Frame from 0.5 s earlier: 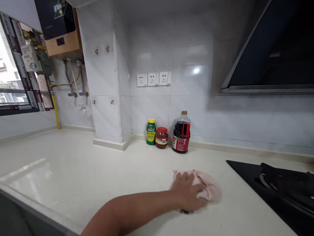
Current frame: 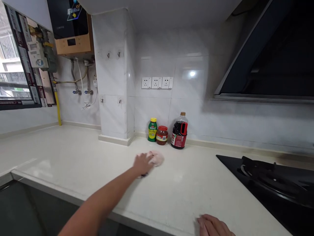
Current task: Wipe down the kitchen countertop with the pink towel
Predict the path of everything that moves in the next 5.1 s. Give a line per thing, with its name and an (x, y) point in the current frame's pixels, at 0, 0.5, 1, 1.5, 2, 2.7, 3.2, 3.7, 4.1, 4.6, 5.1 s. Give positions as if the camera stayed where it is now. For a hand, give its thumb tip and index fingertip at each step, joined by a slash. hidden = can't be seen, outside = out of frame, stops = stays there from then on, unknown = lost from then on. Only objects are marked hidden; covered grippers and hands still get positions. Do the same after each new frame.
pink towel: (153, 161) (92, 173) (140, 176) (184, 199) (177, 213) (170, 213) outside (195, 189) (169, 166) (176, 183) (227, 196)
left hand: (154, 165)/(153, 158) (95, 174)/(95, 166) (146, 187)/(142, 174) (200, 226)/(189, 197) (170, 199)/(170, 184) (138, 184)/(139, 179) (141, 192)/(142, 185) (144, 198)/(145, 187) (143, 195)/(142, 180) (144, 196)/(143, 184) (147, 198)/(144, 185)

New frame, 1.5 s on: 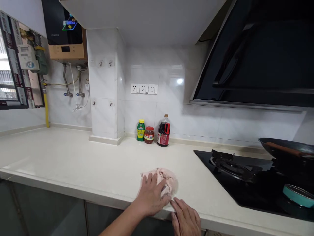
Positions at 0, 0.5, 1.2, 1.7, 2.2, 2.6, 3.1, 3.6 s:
pink towel: (161, 182) (154, 191) (150, 193) (212, 207) (173, 176) (153, 161) (158, 173) (196, 180)
left hand: (171, 198)/(166, 180) (149, 180)/(150, 170) (124, 173)/(126, 171) (127, 180)/(129, 175) (130, 184)/(131, 176) (129, 182)/(129, 171) (129, 183)/(129, 174) (132, 184)/(130, 175)
right hand: (174, 215)/(172, 202) (159, 186)/(162, 177) (150, 201)/(149, 193) (210, 203)/(216, 204) unknown

